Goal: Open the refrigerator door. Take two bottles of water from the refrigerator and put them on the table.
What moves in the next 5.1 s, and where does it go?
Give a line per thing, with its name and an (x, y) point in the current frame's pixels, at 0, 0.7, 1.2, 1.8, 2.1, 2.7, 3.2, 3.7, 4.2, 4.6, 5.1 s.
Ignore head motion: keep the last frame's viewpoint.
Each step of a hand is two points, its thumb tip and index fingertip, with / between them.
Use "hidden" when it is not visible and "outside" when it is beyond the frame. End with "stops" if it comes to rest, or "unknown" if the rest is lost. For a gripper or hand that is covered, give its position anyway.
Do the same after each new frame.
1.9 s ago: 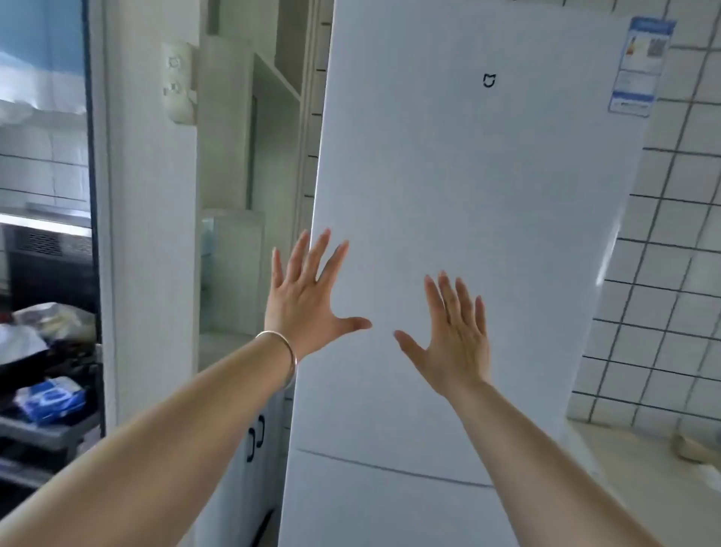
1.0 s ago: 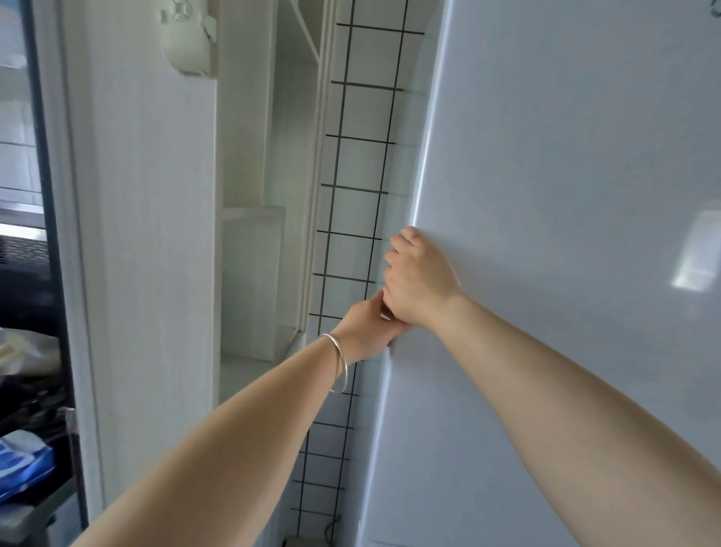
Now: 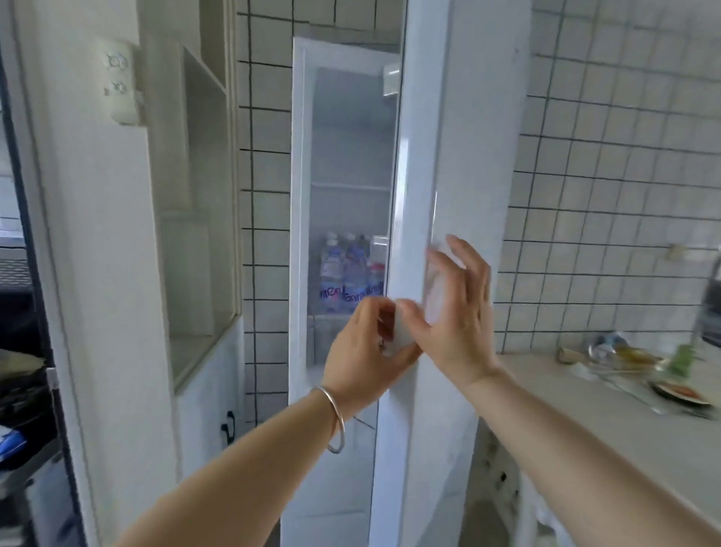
white upper refrigerator door: (451, 248) (612, 265) (611, 252) (614, 262) (643, 279) stops
blue-capped water bottle: (331, 277) (331, 277) (331, 277) (331, 277) (331, 277) (331, 277) (333, 276) (332, 279) (367, 266) (485, 345) outside
blue-capped water bottle: (356, 279) (356, 279) (356, 279) (356, 279) (356, 279) (356, 279) (356, 276) (357, 277) (399, 267) (540, 361) outside
left hand: (425, 343)/(400, 315) outside outside outside (611, 340)/(618, 330) (337, 298)/(326, 282) (344, 285)/(320, 270) (346, 280)/(331, 290) (382, 271)/(363, 263) (504, 350)/(481, 336) outside
right hand: (406, 294)/(429, 250) outside outside outside (653, 300)/(667, 282) (374, 308)/(382, 299) (349, 287)/(359, 274) (343, 287)/(361, 275) (380, 275)/(406, 265) (513, 363)/(556, 356) outside

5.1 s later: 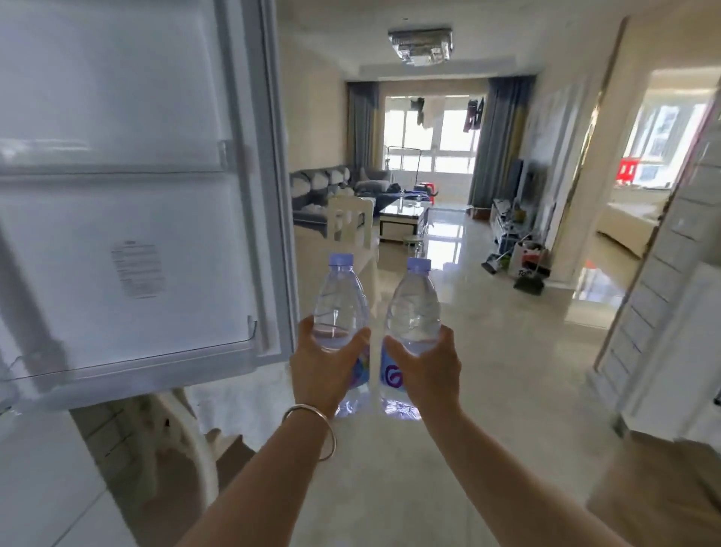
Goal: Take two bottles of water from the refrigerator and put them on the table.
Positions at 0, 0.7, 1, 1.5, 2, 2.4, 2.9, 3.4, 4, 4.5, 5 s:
blue-capped water bottle: (341, 333) (373, 249) (344, 237) (276, 240) (196, 266) (141, 287) (123, 295) stops
blue-capped water bottle: (410, 336) (414, 254) (374, 239) (297, 231) (219, 258) (166, 270) (145, 282) stops
left hand: (368, 326)/(329, 315) (385, 242)/(363, 244) (353, 230)/(337, 235) (283, 233)/(265, 240) (202, 259)/(187, 269) (154, 282)/(144, 295) (140, 291)/(121, 297) (143, 288)/(105, 296) (232, 251)/(220, 253) (297, 247)/(285, 247) (368, 272)/(353, 269)
right hand: (387, 333)/(423, 321) (398, 251)/(420, 249) (364, 236)/(379, 235) (292, 231)/(298, 230) (212, 259)/(217, 262) (158, 274)/(163, 274) (141, 291)/(146, 281) (153, 283)/(157, 273) (233, 248)/(230, 245) (305, 243)/(297, 240) (372, 263)/(358, 258)

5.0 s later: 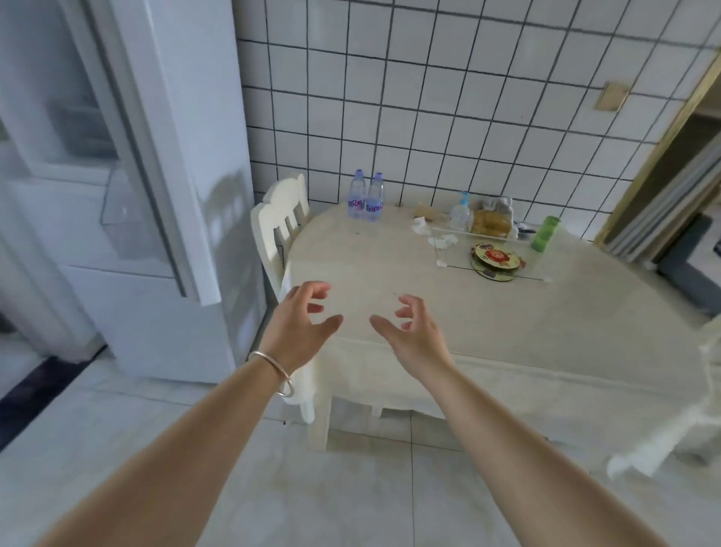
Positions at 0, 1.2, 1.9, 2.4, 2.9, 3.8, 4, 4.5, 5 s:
white-capped water bottle with white label: hidden (98, 61) (98, 61) (98, 61) (99, 59) (90, 67) (87, 63) (45, 64) (17, 105)
blue-capped water bottle: hidden (120, 67) (120, 67) (120, 67) (118, 65) (109, 69) (104, 65) (65, 80) (43, 145)
left hand: (341, 316)/(329, 288) outside (14, 102)/(10, 89) (76, 71)/(72, 62) (93, 53)/(89, 46) (87, 54)/(87, 55) (89, 54)/(76, 47) (19, 47)/(36, 55) outside/(8, 89)
right hand: (372, 313)/(397, 294) outside (32, 101)/(58, 103) (91, 81)/(109, 80) (97, 46)/(113, 32) (79, 58)/(99, 47) (73, 50)/(90, 42) (21, 52)/(45, 55) (2, 99)/(11, 100)

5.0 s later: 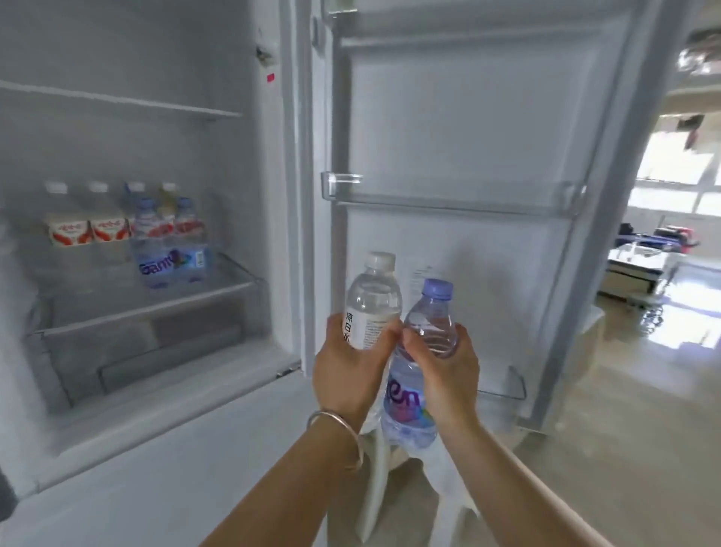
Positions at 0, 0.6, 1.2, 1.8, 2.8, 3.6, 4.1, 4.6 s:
white-capped water bottle with white label: (371, 333) outside (676, 293) (539, 261) (395, 277) (384, 280) stops
blue-capped water bottle: (419, 363) outside (702, 323) (555, 276) (409, 284) (399, 278) stops
left hand: (395, 318)/(367, 317) outside (707, 289)/(666, 291) (554, 252)/(533, 259) (402, 274)/(392, 273) (392, 279)/(382, 278) (408, 280)/(391, 279) (465, 289)/(457, 286)
right hand: (401, 329)/(423, 324) outside (699, 290)/(708, 300) (549, 259)/(555, 262) (404, 275)/(407, 276) (394, 278)/(398, 272) (414, 280)/(414, 275) (475, 286)/(469, 284)

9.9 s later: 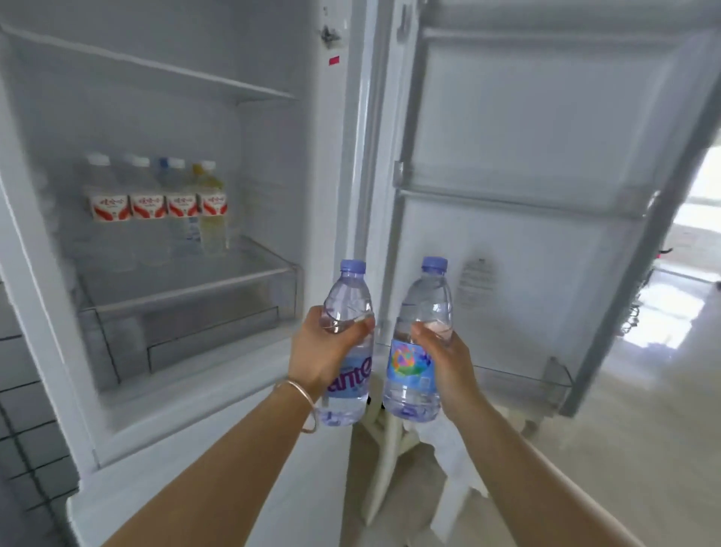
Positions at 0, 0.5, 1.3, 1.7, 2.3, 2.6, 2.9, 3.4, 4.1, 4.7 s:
blue-capped water bottle: (346, 342) (671, 447) (693, 359) (604, 324) (494, 293) (436, 293) (396, 282) (383, 282) (383, 289) (383, 289)
blue-capped water bottle: (420, 339) outside outside (652, 331) (513, 287) (456, 281) (413, 277) (394, 282) stops
left hand: (373, 320)/(350, 317) outside/(665, 418) outside/(685, 341) (620, 308)/(596, 316) (499, 277)/(482, 288) (439, 283)/(424, 290) (403, 280)/(391, 281) (390, 283)/(380, 277) (399, 292)/(382, 288) (505, 286)/(493, 284)
right hand: (406, 331)/(409, 334) outside outside (639, 323)/(641, 329) (506, 285)/(504, 288) (452, 283)/(450, 282) (410, 283)/(411, 280) (391, 288)/(391, 281) (414, 282)/(411, 278) (512, 284)/(505, 279)

